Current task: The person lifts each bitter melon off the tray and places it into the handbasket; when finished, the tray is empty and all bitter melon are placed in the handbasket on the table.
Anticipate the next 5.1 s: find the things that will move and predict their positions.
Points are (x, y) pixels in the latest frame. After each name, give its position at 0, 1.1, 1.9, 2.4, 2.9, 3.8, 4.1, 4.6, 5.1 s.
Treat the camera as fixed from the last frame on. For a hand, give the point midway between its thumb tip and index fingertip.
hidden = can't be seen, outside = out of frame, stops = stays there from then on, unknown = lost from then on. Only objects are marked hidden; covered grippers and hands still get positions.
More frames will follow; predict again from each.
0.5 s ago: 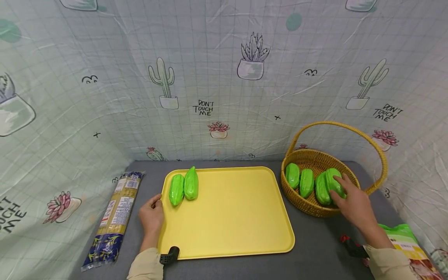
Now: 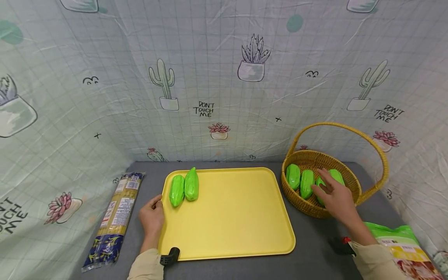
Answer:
right hand: (313, 177) (268, 173) (238, 178) (219, 184) (206, 186) (190, 184) (189, 184) stops

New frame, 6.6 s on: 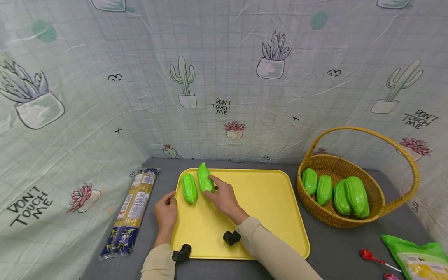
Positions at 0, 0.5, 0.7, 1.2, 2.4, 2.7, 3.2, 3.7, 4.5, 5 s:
green bitter melon with pointed tip: (206, 179) (211, 176) (215, 176) (227, 176) (259, 176) (269, 176) (285, 173) (295, 174) (316, 176) (332, 183)
right hand: (204, 184) (210, 181) (214, 181) (227, 183) (260, 184) (271, 185) (286, 182) (297, 183) (317, 185) (332, 188)

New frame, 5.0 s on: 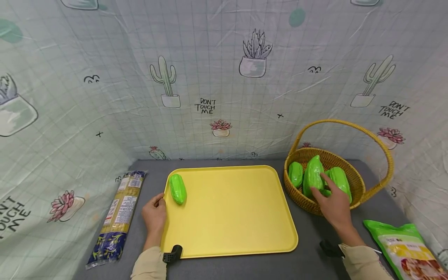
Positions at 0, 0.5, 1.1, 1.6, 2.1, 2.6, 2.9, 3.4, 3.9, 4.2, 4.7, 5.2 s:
right hand: (316, 180) (320, 181) (320, 182) (320, 183) (321, 183) (322, 183) (319, 182) (301, 179) (276, 176) (266, 178) (252, 181) (241, 183)

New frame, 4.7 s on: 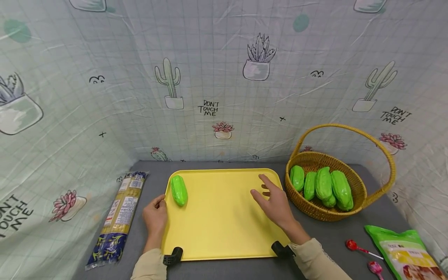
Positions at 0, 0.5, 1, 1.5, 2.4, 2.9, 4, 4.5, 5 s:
right hand: (254, 183) (243, 185) (233, 187) (222, 187) (200, 187) (193, 188) (182, 188) (178, 191) (178, 194)

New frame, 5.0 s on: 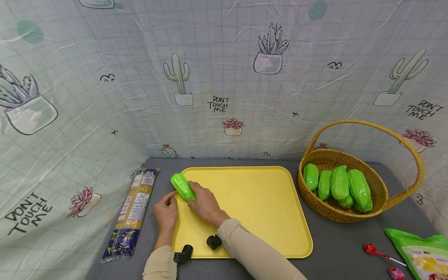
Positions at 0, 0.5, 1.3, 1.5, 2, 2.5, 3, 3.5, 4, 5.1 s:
green bitter melon with rounded end: (183, 187) (181, 187) (184, 186) (186, 184) (190, 181) (198, 179) (208, 175) (219, 173) (235, 169) (264, 165)
right hand: (187, 192) (184, 191) (187, 189) (189, 188) (193, 185) (201, 183) (212, 181) (224, 179) (240, 176) (268, 172)

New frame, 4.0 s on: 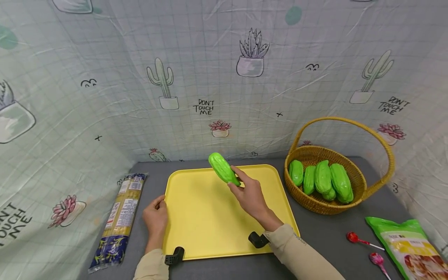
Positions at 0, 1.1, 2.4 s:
green bitter melon with rounded end: (223, 170) (251, 164) (294, 164)
right hand: (228, 176) (255, 171) (299, 169)

